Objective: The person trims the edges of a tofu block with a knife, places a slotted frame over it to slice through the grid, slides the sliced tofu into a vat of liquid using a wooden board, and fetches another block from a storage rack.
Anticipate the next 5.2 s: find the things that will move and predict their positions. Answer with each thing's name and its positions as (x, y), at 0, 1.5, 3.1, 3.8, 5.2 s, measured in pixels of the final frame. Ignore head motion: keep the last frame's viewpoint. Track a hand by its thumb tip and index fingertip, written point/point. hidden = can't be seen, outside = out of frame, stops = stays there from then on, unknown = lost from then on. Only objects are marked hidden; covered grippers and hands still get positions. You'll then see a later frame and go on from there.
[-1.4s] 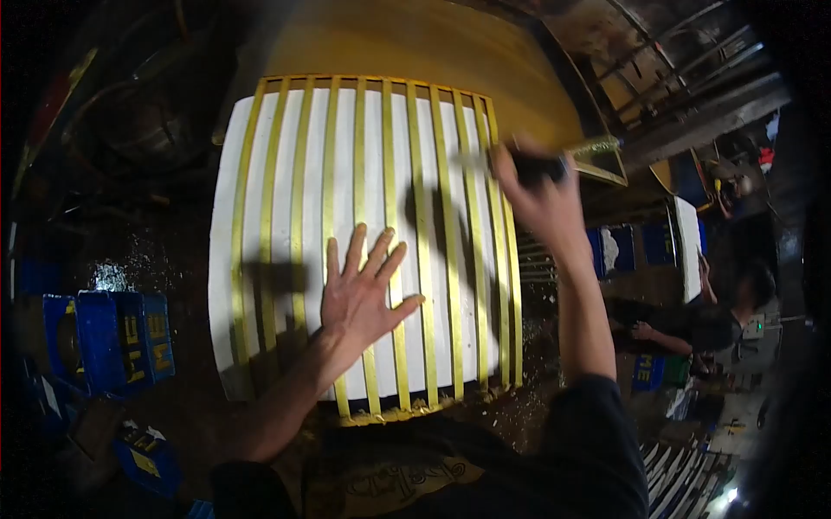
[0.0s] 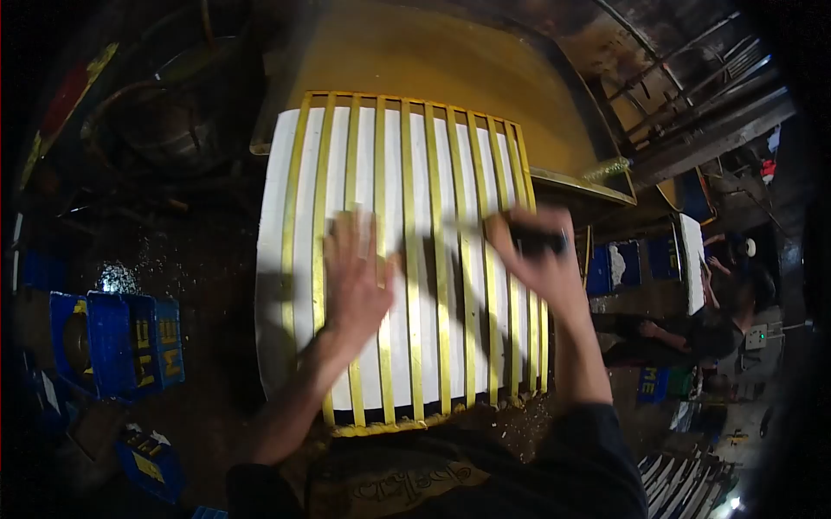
black-handled knife: (517, 237) (401, 150) (318, 82) (290, 131) (538, 358)
yellow slotted cutting frame: (413, 253) (391, 248) (367, 248) (364, 252) (444, 309)
left hand: (392, 254)/(370, 216) (292, 235)/(283, 200) (291, 236)/(281, 200) (290, 233)/(279, 199) (308, 419)/(309, 407)
right hand: (487, 241)/(484, 227) (374, 155)/(389, 158) (302, 91)/(312, 86) (270, 143)/(282, 138) (535, 361)/(540, 352)

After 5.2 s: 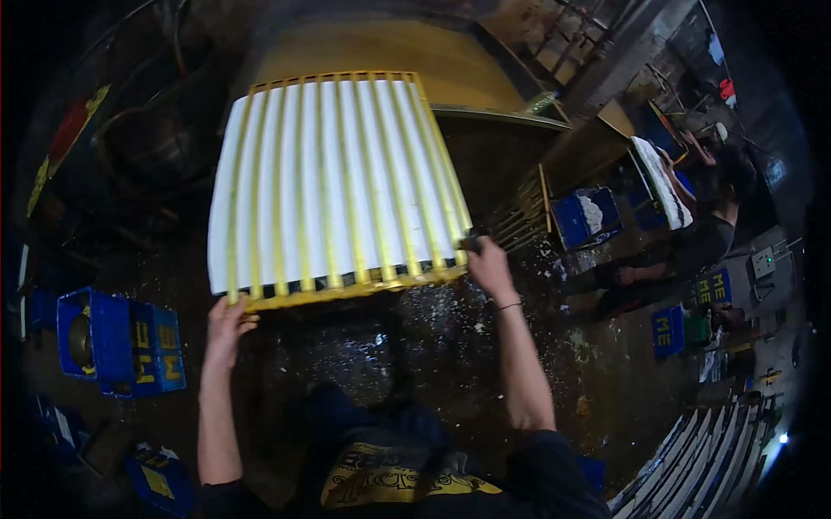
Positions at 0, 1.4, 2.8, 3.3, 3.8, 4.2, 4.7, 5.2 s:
black-handled knife: (470, 244) (412, 55) (410, 62) (416, 50) (414, 51) (464, 6) outside (233, 24)
yellow slotted cutting frame: (344, 182) (310, 122) (300, 137) (305, 133) (304, 134) (309, 125) (309, 125) (302, 121)
left hand: (242, 294)/(247, 292) (296, 157)/(278, 175) (440, 258)/(436, 270) (444, 221)/(437, 229) (445, 215)/(439, 221) (453, 136)/(438, 144) (391, 55)/(372, 55) (337, 89)/(288, 85)
right hand: (466, 246)/(472, 240) (409, 63)/(407, 62) (407, 71)/(397, 69) (411, 60)/(395, 57) (410, 61)/(397, 60) outside outside (233, 33)/(235, 31)

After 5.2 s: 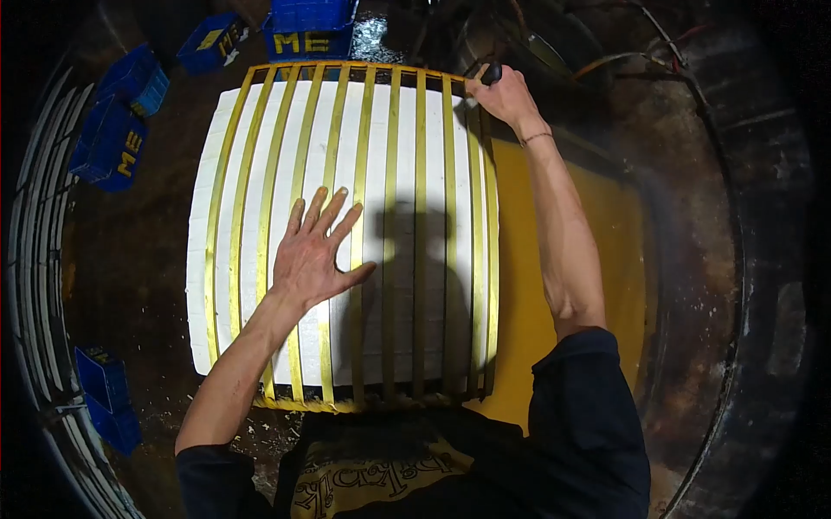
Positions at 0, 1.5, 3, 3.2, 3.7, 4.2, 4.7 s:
black-handled knife: (490, 75) (473, 116) (344, 66) (359, 80) (304, 95) (300, 384) (285, 78)
yellow slotted cutting frame: (353, 227) (348, 220) (339, 222) (338, 219) (334, 221) (337, 223) (320, 211)
left hand: (369, 263)/(358, 200) (366, 261)/(350, 197) (217, 191)/(215, 157) stops
right hand: (468, 83)/(485, 84) (427, 111)/(433, 109) (317, 73)/(331, 71) (335, 95)/(353, 94) (273, 108)/(289, 102) (289, 365)/(296, 353) (264, 95)/(282, 90)

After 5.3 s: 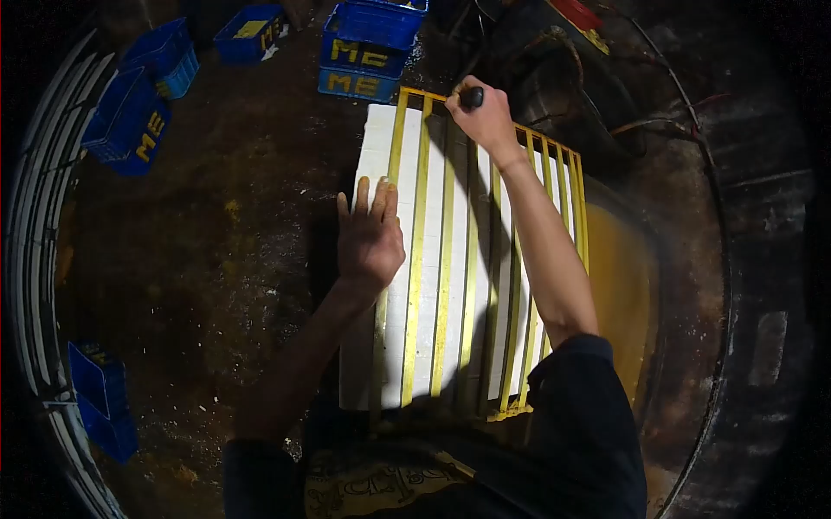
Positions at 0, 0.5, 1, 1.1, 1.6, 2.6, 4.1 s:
black-handled knife: (469, 99) (476, 399) (446, 190) (436, 349) (407, 79) (416, 455) hidden
yellow slotted cutting frame: (480, 253) (484, 266) (482, 259) (483, 259) (475, 253) (476, 317) (438, 469)
left hand: (395, 218)/(390, 185) (392, 218)/(390, 184) (394, 220)/(387, 186) (395, 219)/(388, 185) (393, 220)/(384, 184) (405, 351)/(401, 291) (345, 451)/(360, 444)
right hand: (454, 102)/(464, 99) (455, 395)/(456, 385) (416, 199)/(427, 197) (417, 348)/(422, 343) (390, 81)/(403, 77) (403, 438)/(406, 432) (390, 455)/(404, 456)

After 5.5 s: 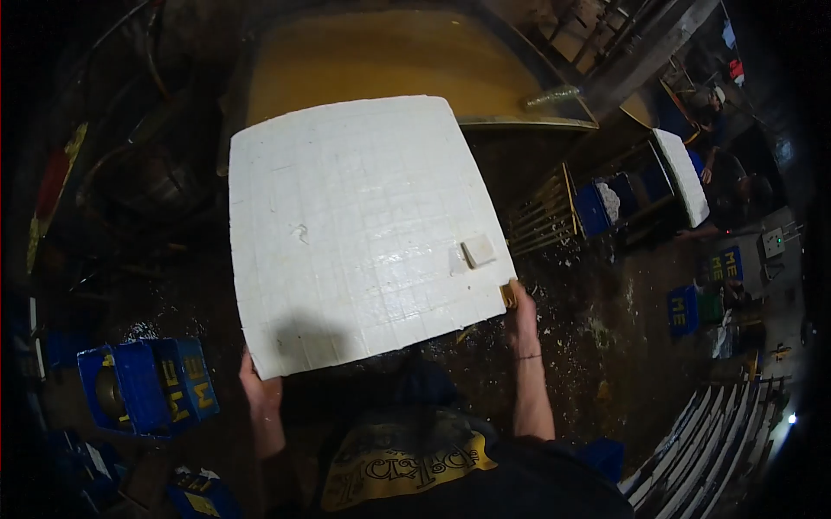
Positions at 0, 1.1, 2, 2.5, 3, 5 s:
white tofu block: (364, 234) (364, 128) (364, 89) hidden hidden hidden
brown wooden board: (508, 296) (371, 140) (352, 76) (297, 58) (306, 42) outside
left hand: (244, 345)/(253, 328) (247, 146)/(265, 138) (259, 232)/(248, 232) (265, 247)/(243, 244) (253, 193)/(234, 197) outside
right hand: (515, 277)/(504, 272) (471, 115)/(465, 107) (355, 32)/(365, 34) (270, 82)/(286, 59) (306, 12)/outside outside

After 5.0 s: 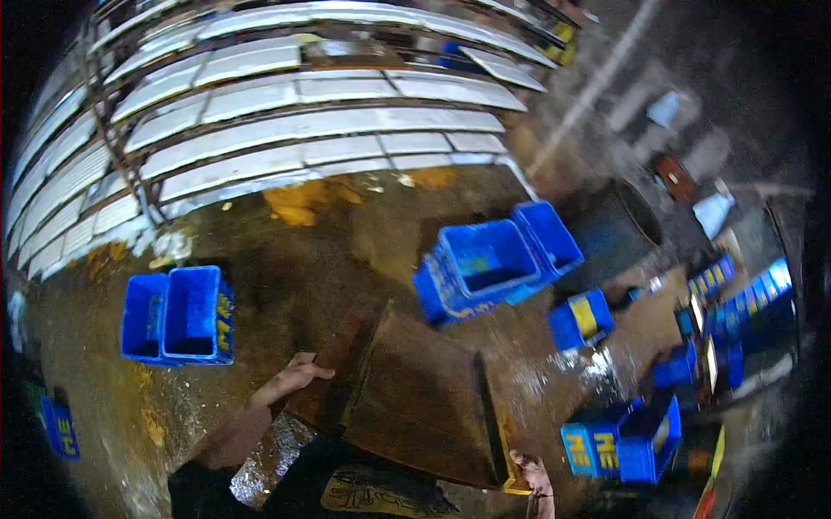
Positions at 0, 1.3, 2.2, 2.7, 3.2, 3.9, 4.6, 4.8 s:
brown wooden board: (415, 396) (358, 53) (360, 49) (360, 49) (360, 49) (360, 49) hidden hidden
white tofu block on a board: hidden hidden hidden hidden hidden (365, 134) (407, 245) (410, 225)
left hand: (323, 374)/(338, 360) (316, 58)/(309, 58) (320, 92)/(314, 93) (315, 79)/(309, 82) (313, 79)/(307, 84) (312, 112)/(312, 118) (462, 169)/(462, 191) (485, 174)/(488, 196)
right hand: (528, 448)/(518, 446) (403, 60)/(408, 62) (362, 93)/(367, 93) (400, 112)/(407, 114) (401, 112)/(407, 114) (418, 125)/(419, 130) (390, 363)/(399, 361) (349, 314)/(367, 320)

